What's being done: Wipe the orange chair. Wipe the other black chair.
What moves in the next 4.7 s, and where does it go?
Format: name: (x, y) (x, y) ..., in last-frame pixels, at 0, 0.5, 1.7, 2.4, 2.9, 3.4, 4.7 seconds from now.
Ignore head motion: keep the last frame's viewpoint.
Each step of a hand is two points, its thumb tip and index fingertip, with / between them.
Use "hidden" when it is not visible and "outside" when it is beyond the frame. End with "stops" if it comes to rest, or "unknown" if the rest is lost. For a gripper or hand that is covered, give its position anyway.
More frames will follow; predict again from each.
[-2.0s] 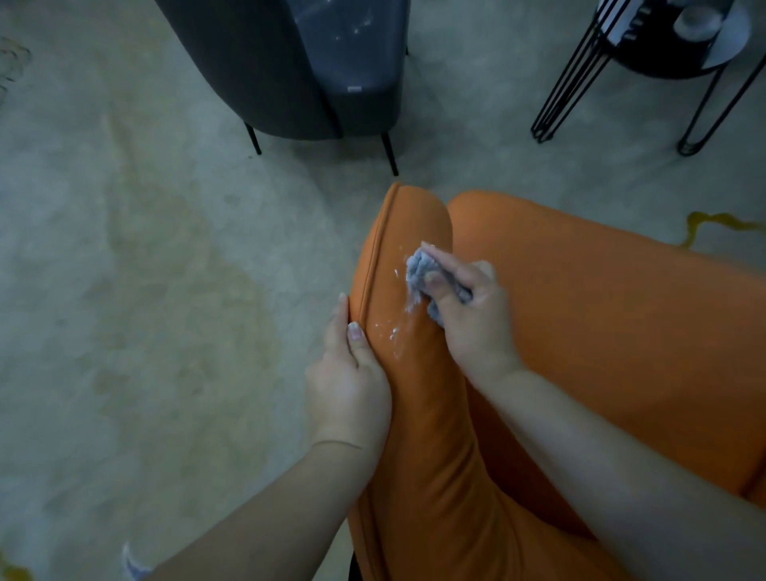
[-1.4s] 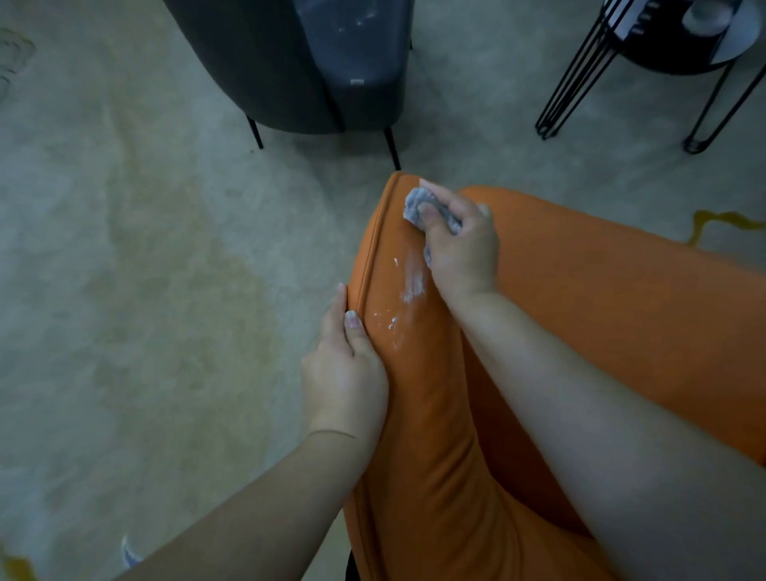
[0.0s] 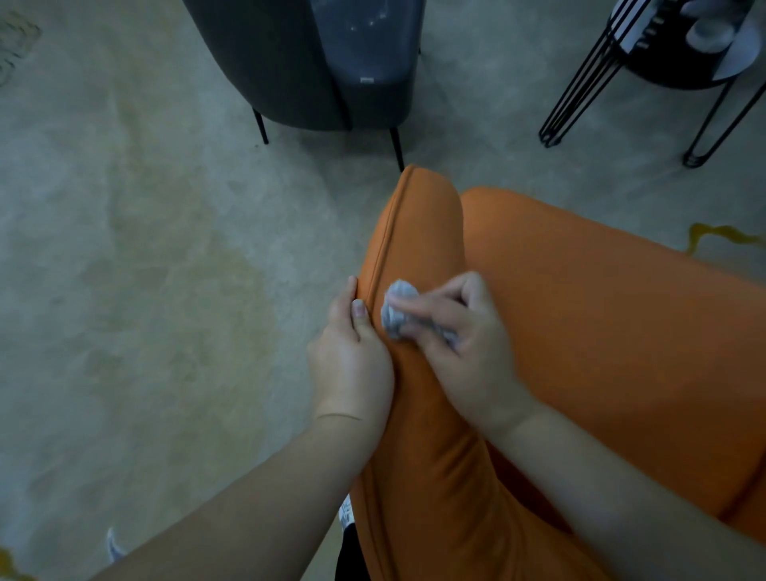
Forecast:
small grey cleaning cloth: (405, 309) (412, 334) (505, 383) (358, 214) (281, 151) (352, 31) outside
left hand: (352, 301)/(351, 276) (349, 300)/(351, 277) (356, 302)/(344, 280) (112, 269)/(137, 198) (53, 179)/(91, 126) (158, 32)/(182, 1) outside
right hand: (403, 316)/(393, 283) (408, 343)/(398, 312) (492, 377)/(487, 355) (319, 215)/(341, 163) (258, 181)/(281, 102) (330, 46)/(355, 2) outside

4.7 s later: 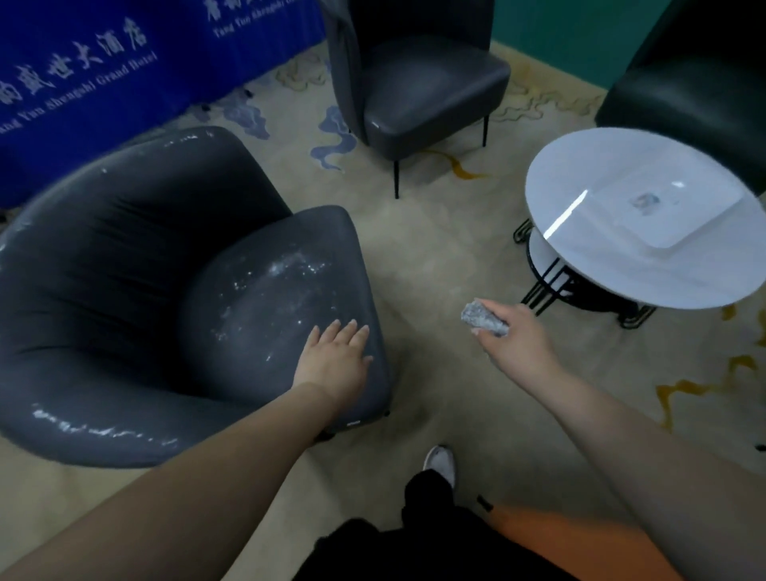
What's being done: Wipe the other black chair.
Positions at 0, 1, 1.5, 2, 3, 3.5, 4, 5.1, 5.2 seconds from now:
small grey cleaning cloth: (482, 317) (373, 158) (303, 157) (268, 193) (260, 305) (252, 367) (267, 366) (288, 359) (275, 354)
left hand: (368, 349)/(363, 318) (309, 239)/(294, 232) (297, 265)/(274, 274) (296, 302)/(274, 316) (288, 370)/(260, 387) stops
right hand: (474, 331)/(470, 305) (372, 168)/(362, 152) (308, 163)/(289, 158) (272, 201)/(253, 196) (267, 305)/(248, 309) (251, 365)/(236, 375) (270, 362)/(260, 371) (291, 356)/(286, 368) (275, 349)/(267, 359)

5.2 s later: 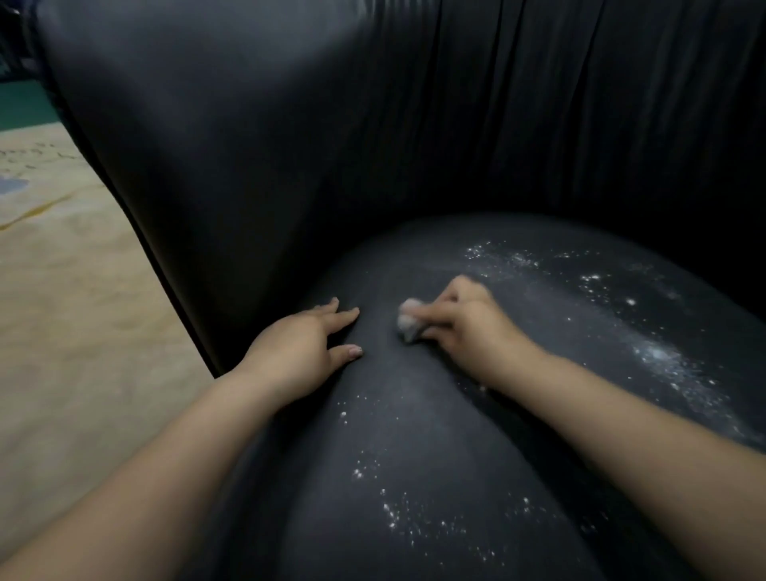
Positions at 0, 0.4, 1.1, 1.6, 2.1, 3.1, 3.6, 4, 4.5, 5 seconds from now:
small grey cleaning cloth: (413, 320) (436, 308) (389, 343) (355, 363) (330, 405) (375, 407) (341, 463) (341, 438) (409, 386) (394, 460)
left hand: (363, 347)/(360, 298) (340, 358)/(345, 315) (324, 393)/(323, 334) (315, 400)/(313, 341) (301, 413)/(301, 351) (303, 411)/(305, 351) (314, 401)/(317, 343) (313, 403)/(316, 344) (334, 424)/(319, 356) (332, 424)/(319, 359)
right hand: (422, 321)/(405, 304) (447, 311)/(438, 293) (400, 350)/(381, 324) (360, 370)/(342, 346) (344, 416)/(315, 396) (385, 419)/(361, 391) (354, 471)/(317, 461) (355, 449)/(321, 433) (420, 397)/(400, 366) (405, 472)/(372, 441)

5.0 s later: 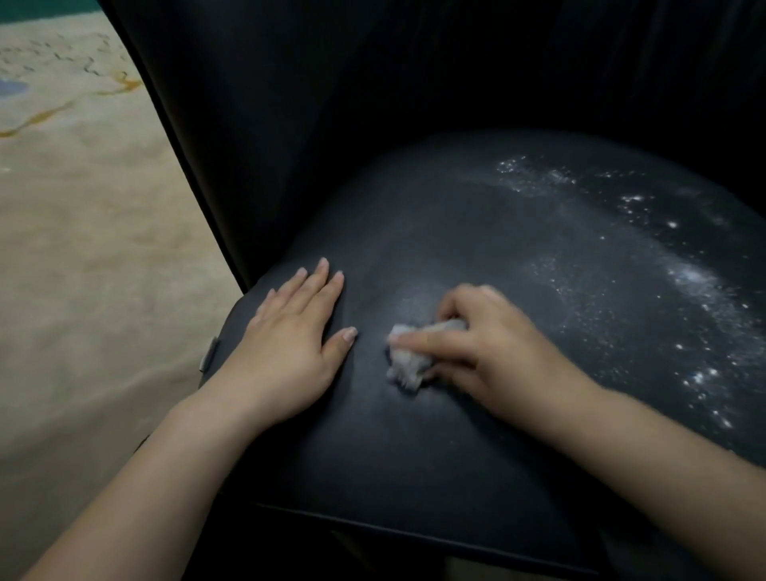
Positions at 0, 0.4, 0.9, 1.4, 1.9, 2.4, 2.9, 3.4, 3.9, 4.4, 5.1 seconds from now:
small grey cleaning cloth: (413, 353) (449, 311) (500, 310) (535, 334) (564, 264) (531, 240) (476, 344) (464, 428) (545, 413) (656, 316) (728, 312)
left hand: (352, 321)/(340, 260) (355, 320)/(339, 260) (422, 312)/(397, 248) (472, 299)/(440, 238) (466, 299)/(441, 234) (461, 306)/(444, 239) (407, 290)/(415, 252) (414, 289)/(413, 252) (477, 312)/(476, 263) (513, 313)/(500, 261) (560, 308)/(541, 254)
right hand: (423, 365)/(393, 335) (457, 321)/(437, 284) (501, 328)/(491, 286) (540, 357)/(526, 314) (567, 265)/(566, 227) (525, 246)/(522, 214) (485, 360)/(460, 319) (474, 456)/(440, 414) (556, 435)/(528, 400) (653, 335)/(655, 282) (721, 330)/(734, 281)

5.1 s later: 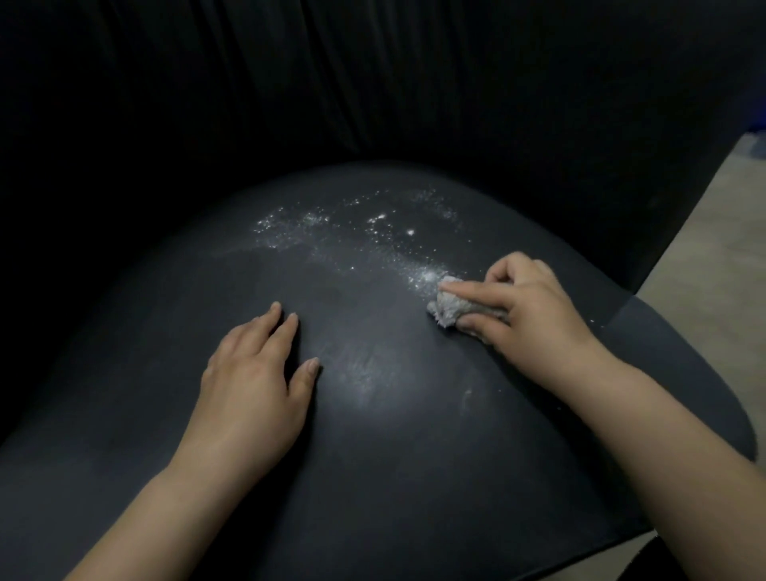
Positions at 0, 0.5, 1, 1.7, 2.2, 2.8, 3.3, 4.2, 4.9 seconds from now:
small grey cleaning cloth: (451, 303) (439, 268) (408, 263) (405, 236) (417, 236) (438, 223) (409, 203) (370, 206) (354, 221)
left hand: (316, 358)/(292, 309) (317, 360)/(295, 313) (316, 355)/(298, 304) (316, 350)/(297, 296) (321, 347)/(302, 291) (325, 349)/(309, 289) (351, 323)/(320, 342) (334, 345)/(310, 341) (331, 325)/(308, 266)
right hand: (456, 319)/(442, 277) (438, 270)/(431, 239) (405, 268)/(397, 240) (403, 237)/(396, 211) (416, 237)/(407, 211) (433, 225)/(420, 203) (404, 203)/(396, 182) (370, 212)/(353, 188) (357, 223)/(339, 202)

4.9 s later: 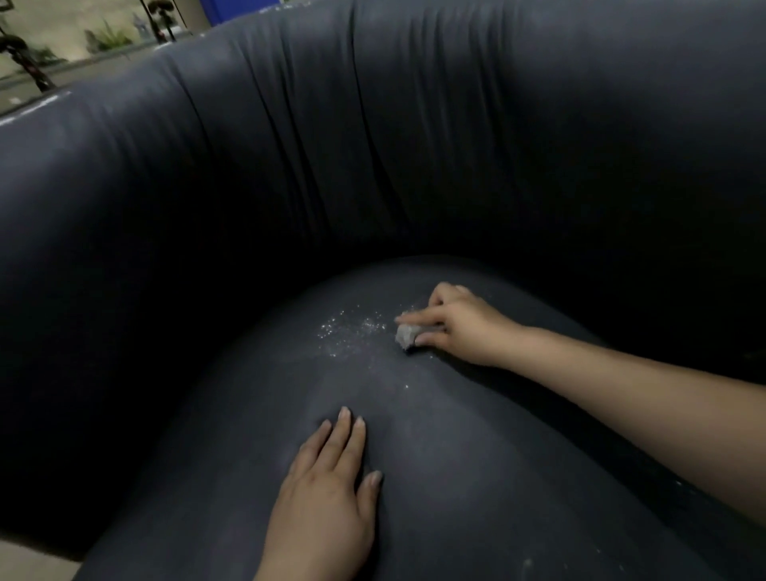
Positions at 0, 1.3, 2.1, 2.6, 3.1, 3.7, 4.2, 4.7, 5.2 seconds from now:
small grey cleaning cloth: (409, 333) (398, 350) (409, 301) (401, 287) (343, 295) (318, 343) (351, 325) (371, 317) (341, 373)
left hand: (383, 457)/(364, 394) (374, 459)/(356, 398) (375, 461)/(356, 400) (367, 463)/(359, 410) (301, 410)/(277, 377) stops
right hand: (412, 335)/(395, 313) (403, 351)/(389, 323) (410, 303)/(405, 282) (400, 285)/(412, 269) (340, 294)/(348, 276) (326, 343)/(304, 325) (359, 325)/(342, 306) (371, 315)/(371, 296) (344, 375)/(332, 352)

